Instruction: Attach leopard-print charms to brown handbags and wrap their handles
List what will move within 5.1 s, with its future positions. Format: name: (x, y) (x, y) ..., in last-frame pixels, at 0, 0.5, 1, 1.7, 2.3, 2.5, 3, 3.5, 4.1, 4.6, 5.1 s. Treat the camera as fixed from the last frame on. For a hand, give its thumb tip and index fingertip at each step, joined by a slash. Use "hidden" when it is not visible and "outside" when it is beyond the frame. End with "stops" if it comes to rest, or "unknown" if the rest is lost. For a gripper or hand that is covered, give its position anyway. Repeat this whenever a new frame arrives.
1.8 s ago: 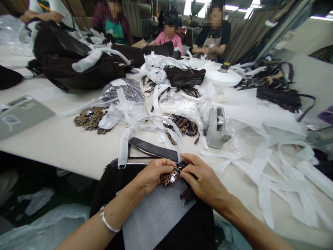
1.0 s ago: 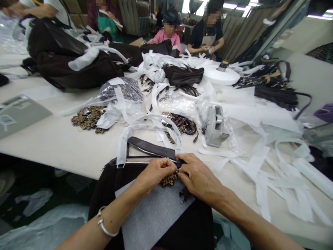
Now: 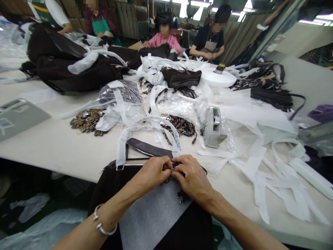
leopard-print charm: (167, 180) (167, 179) (168, 177) (168, 182) (170, 174) (172, 174) (172, 171) (170, 173) (174, 175) (171, 176) (176, 182)
braided cord tassel with ring: (183, 196) (182, 194) (190, 186) (190, 186) (190, 186) (190, 186) (189, 184) (188, 184) (189, 187) (190, 188) (193, 198)
left hand: (169, 171)/(172, 172) (174, 170)/(176, 171) (172, 163)/(171, 167) (171, 162)/(170, 166) (171, 157)/(169, 162) (169, 155)/(165, 160) (169, 152)/(165, 157) (169, 153)/(168, 154) (177, 164)/(182, 162) (175, 161)/(172, 168) (172, 158)/(176, 159)
right hand: (173, 171)/(173, 175) (174, 171)/(172, 171) (193, 159)/(182, 157) (194, 156)/(189, 158) (190, 156)/(189, 155) (196, 158)/(191, 155) (188, 157)/(189, 160) (184, 161)/(185, 164) (184, 164)/(185, 166) (176, 168)/(180, 169) (181, 175)/(189, 179)

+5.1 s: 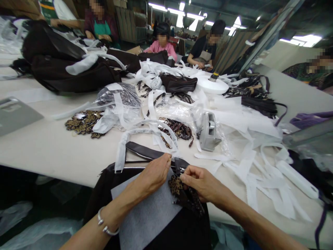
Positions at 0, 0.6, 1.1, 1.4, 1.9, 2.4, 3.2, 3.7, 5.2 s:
leopard-print charm: (175, 185) (177, 188) (179, 193) (178, 193) (178, 193) (179, 196) hidden hidden (182, 191)
left hand: (171, 160)/(175, 162) (177, 174)/(178, 179) (175, 180)/(174, 186) (176, 181)/(176, 189) (178, 181)/(176, 187) (174, 181)/(175, 187) (179, 182)/(178, 186) (176, 180)/(175, 187) (185, 177)/(178, 181)
right hand: (180, 177)/(187, 181) (183, 176)/(186, 172) (188, 170)/(186, 178) (184, 173)/(186, 179) (184, 176)/(183, 179) (184, 182)/(182, 177) (184, 182)/(182, 178) (184, 182)/(182, 179) (184, 174)/(184, 175)

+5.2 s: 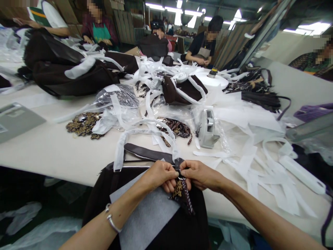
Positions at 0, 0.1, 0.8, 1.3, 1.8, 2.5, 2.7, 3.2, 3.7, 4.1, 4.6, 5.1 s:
leopard-print charm: (178, 188) (178, 188) (177, 187) (174, 186) (172, 188) (173, 186) (173, 182) (174, 184) (176, 188) hidden hidden hidden
braided cord tassel with ring: (187, 198) (187, 198) (188, 197) (189, 191) (184, 193) (182, 191) (183, 191) (184, 192) (185, 192) (185, 195) stops
left hand: (181, 175)/(175, 179) (181, 174)/(174, 179) (175, 176)/(173, 180) (184, 165)/(185, 168) (184, 164)/(180, 170) (174, 161)/(175, 169) (177, 165)/(177, 175) (178, 168)/(179, 178) (178, 171)/(178, 179) (179, 173)/(180, 181) (182, 175)/(182, 183) (182, 178)/(181, 186)
right hand: (180, 172)/(181, 173) (180, 172)/(182, 173) (180, 170)/(182, 173) (186, 156)/(189, 162) (193, 147)/(192, 144) (183, 161)/(182, 161) (180, 163)/(179, 163) (180, 166)/(179, 166) (181, 170)/(180, 172) (182, 172)/(182, 175) (184, 173)/(185, 175) (186, 178)/(187, 181)

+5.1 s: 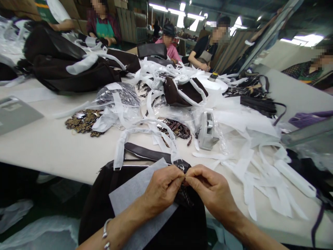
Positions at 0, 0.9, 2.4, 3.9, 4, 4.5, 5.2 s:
dark brown handbag: (144, 205) (147, 208) (150, 212) stops
leopard-print charm: hidden (172, 182) (173, 189) (168, 187) (170, 186) hidden hidden
white wrapping sheet: (144, 205) (147, 213) (161, 224) (157, 236) (155, 238) (143, 212) (154, 182)
braided cord tassel with ring: (185, 197) (184, 188) (152, 209) (155, 219) (154, 218) hidden hidden
left hand: (183, 178)/(182, 186) (150, 176)/(150, 172) (171, 172)/(173, 178) (178, 201)/(177, 191) (177, 201)/(176, 193) (168, 187)/(174, 180) (166, 179)/(167, 180)
right hand: (188, 177)/(188, 181) (183, 190)/(182, 166) outside (193, 203)/(186, 204) (185, 200)/(178, 202) (169, 193)/(166, 180) (169, 175)/(169, 176)

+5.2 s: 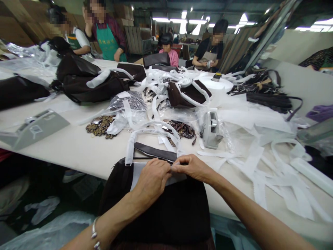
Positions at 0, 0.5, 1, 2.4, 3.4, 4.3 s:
white wrapping sheet: (159, 175) (165, 178) (169, 171) (167, 178) (162, 192) (166, 192)
right hand: (172, 169)/(173, 171) (177, 173)/(177, 167) (180, 166)/(182, 164) (181, 171)/(180, 172) (217, 147)/(212, 144) (224, 129)/(227, 134)

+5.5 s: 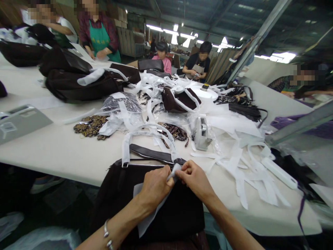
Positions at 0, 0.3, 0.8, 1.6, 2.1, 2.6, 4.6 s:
white wrapping sheet: (157, 203) (156, 196) (156, 193) (153, 183) (147, 185) (143, 186) (152, 199)
left hand: (168, 177)/(167, 178) (168, 177)/(164, 177) (166, 176)/(163, 177) (146, 190)/(145, 174) (138, 185)/(143, 181) (135, 184)/(135, 171) (154, 198)/(153, 195)
right hand: (176, 171)/(182, 172) (180, 178)/(185, 172) (178, 174)/(167, 162) (165, 174)/(161, 171) (154, 177)/(150, 177) (160, 176)/(149, 177) (209, 128)/(208, 129)

